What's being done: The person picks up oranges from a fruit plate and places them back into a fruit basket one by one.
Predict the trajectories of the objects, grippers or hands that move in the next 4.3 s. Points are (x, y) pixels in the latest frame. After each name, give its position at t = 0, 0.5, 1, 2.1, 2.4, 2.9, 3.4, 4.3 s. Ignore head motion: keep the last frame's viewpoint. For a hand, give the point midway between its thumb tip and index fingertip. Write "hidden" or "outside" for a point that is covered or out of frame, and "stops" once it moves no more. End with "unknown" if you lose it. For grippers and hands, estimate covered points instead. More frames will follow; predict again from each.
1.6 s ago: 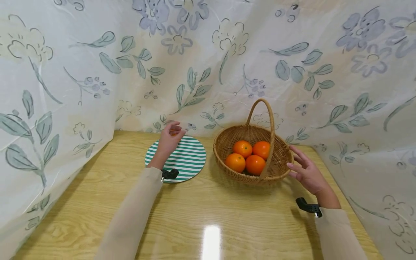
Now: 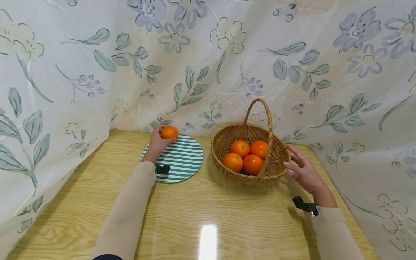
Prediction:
orange: (170, 134) (170, 134) (179, 132) (206, 130) (218, 131) (232, 131) (236, 131) (235, 135)
left hand: (170, 131) (170, 132) (179, 130) (208, 128) (220, 128) (234, 127) (239, 128) (236, 129)

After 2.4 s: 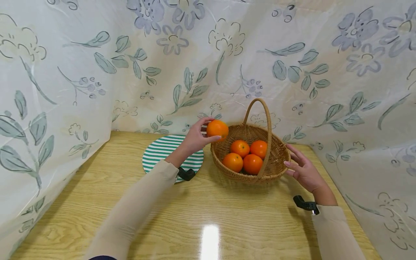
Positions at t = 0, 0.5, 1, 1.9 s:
orange: (218, 131) (231, 131) (236, 131) (234, 134)
left hand: (219, 128) (233, 127) (238, 128) (236, 129)

